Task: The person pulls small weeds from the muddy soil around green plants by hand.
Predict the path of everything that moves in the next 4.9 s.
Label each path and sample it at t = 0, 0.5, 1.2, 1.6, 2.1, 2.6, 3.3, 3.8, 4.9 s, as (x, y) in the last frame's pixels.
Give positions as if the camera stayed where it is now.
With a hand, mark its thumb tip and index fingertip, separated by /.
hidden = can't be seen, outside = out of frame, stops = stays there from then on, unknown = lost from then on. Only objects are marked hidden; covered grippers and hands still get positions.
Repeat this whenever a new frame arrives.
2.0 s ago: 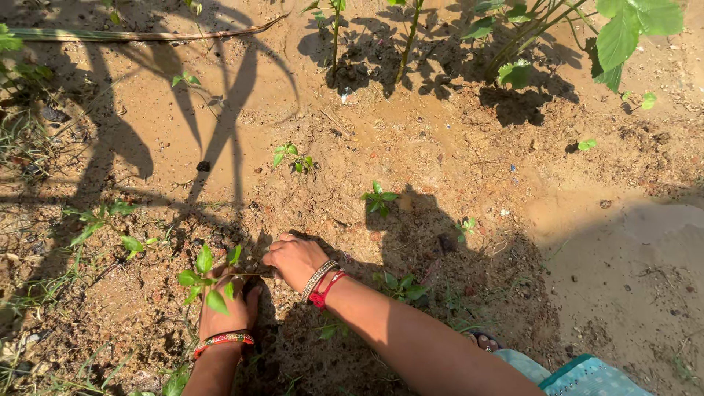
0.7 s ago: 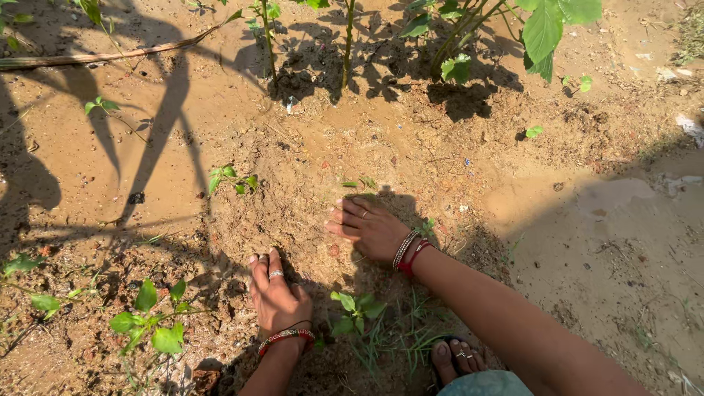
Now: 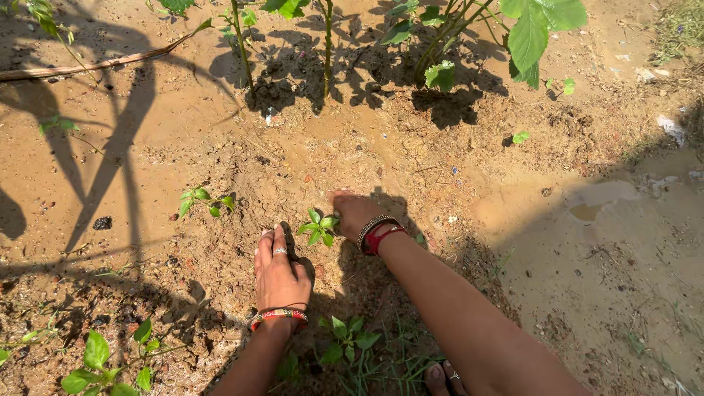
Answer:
left hand: (298, 265)/(278, 229) (309, 277)/(311, 245) (298, 332)/(329, 313) (299, 340)/(320, 318) (234, 320)/(228, 291) (222, 337)/(217, 300) (243, 395)/(250, 365) (210, 393)/(228, 368) (100, 351)/(99, 335)
right hand: (335, 225)/(335, 204) (360, 245)/(351, 221) (349, 325)/(333, 301) (341, 315)/(322, 306) (235, 296)/(239, 293) (240, 318)/(230, 295) (280, 367)/(266, 358) (268, 389)/(239, 379) (104, 292)/(102, 280)

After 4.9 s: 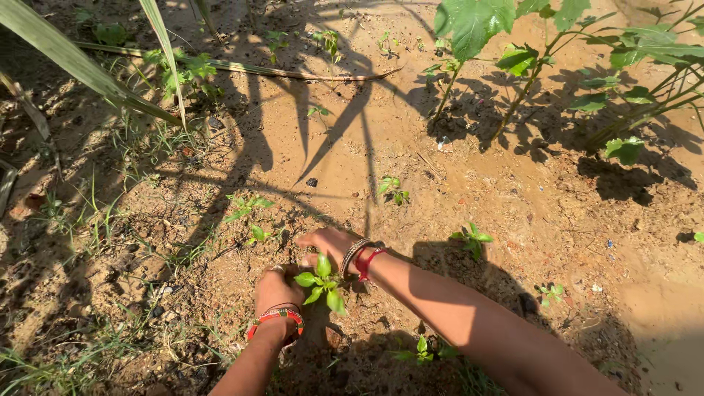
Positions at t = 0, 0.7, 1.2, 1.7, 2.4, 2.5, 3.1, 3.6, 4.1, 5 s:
left hand: (295, 285)/(294, 274) (262, 267)/(225, 238) (265, 271)/(238, 234) (268, 280)/(243, 237) (264, 268)/(263, 248) (266, 267)/(266, 249) (320, 237)/(311, 240) (353, 196)/(346, 193) (435, 236)/(430, 212) (427, 224)/(433, 213)
right hand: (306, 244)/(300, 234) (268, 259)/(272, 248) (275, 251)/(269, 228) (282, 255)/(263, 244) (313, 250)/(289, 212) (355, 235)/(344, 196) (381, 234)/(378, 228) (402, 262)/(395, 252) (530, 186)/(525, 168) (528, 222)/(513, 210)

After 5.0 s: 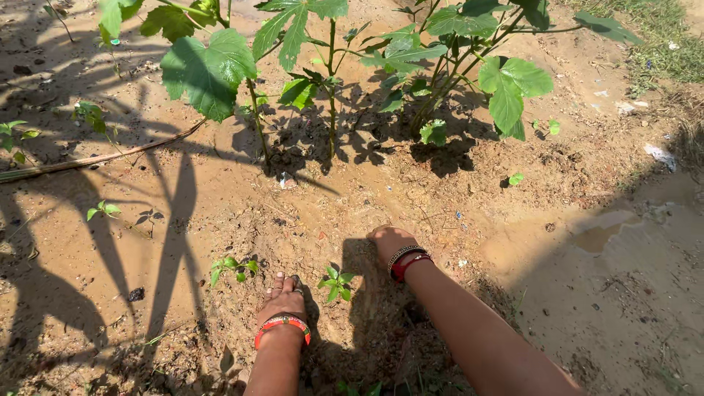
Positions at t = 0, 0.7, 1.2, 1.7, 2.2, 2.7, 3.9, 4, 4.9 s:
left hand: (287, 302)/(293, 282) (286, 303)/(294, 291) (275, 311)/(287, 293) (283, 321)/(286, 298) (278, 296)/(274, 282) (277, 290)/(277, 282) (276, 280)/(277, 278) (278, 280)/(279, 278) (275, 290)/(278, 280)
right hand: (388, 246)/(371, 238) (356, 205)/(354, 203) (319, 156)/(321, 155) (314, 190)/(307, 180) (315, 207)/(296, 193) (315, 214)/(308, 211) (264, 245)/(246, 246) (271, 240)/(255, 243) (302, 188)/(309, 158)

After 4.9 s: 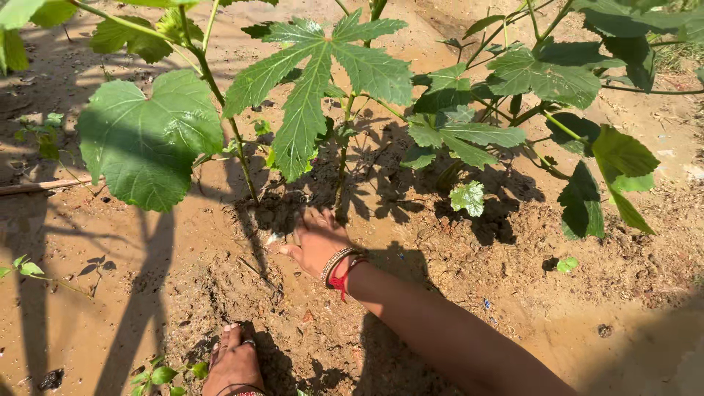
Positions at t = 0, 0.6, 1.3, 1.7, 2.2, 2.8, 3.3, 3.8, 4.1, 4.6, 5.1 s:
left hand: (240, 366)/(246, 349) (240, 333)/(240, 323) (235, 360)/(242, 328) (232, 345)/(231, 339) (234, 346)/(231, 333) (237, 353)/(228, 349) (238, 351)/(227, 355) outside/(244, 355) (251, 395)/(247, 346) (233, 382)/(245, 347) (238, 385)/(253, 355)
right hand: (281, 245)/(293, 207) (367, 214)/(367, 208) (426, 231)/(421, 225) (427, 206)/(430, 183) (424, 247)/(428, 227) (449, 204)/(454, 207) (427, 220)/(451, 214) (425, 221)/(447, 222) (397, 245)/(419, 232) (428, 261)/(419, 249) (371, 248)/(353, 238)

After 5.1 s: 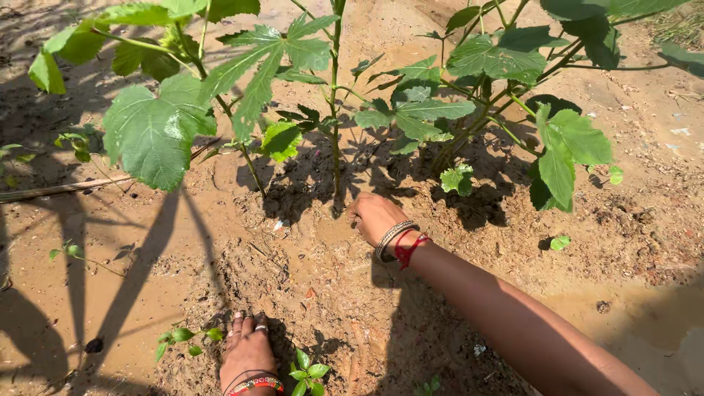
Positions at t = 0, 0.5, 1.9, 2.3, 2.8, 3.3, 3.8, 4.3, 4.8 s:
left hand: (248, 343)/(263, 319) (265, 336)/(271, 310) (282, 344)/(274, 318) (296, 346)/(285, 321) outside outside outside outside outside
right hand: (368, 225)/(352, 215) (295, 231)/(301, 219) (199, 288)/(198, 290) (184, 326)/(146, 316) (214, 383)/(187, 368) outside/(191, 395) (222, 394)/(215, 386) outside outside

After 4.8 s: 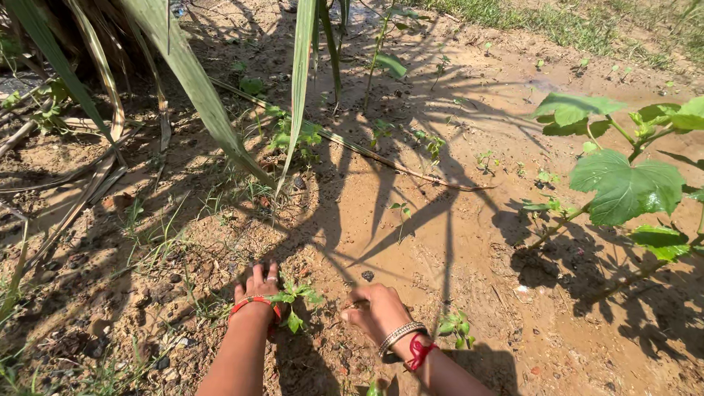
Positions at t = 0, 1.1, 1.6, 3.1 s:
left hand: (281, 300)/(270, 262) (306, 305)/(280, 270) (318, 247)/(327, 227) (644, 241)/outside
right hand: (346, 316)/(352, 303) (336, 277)/(339, 271) (496, 271)/(494, 265) outside

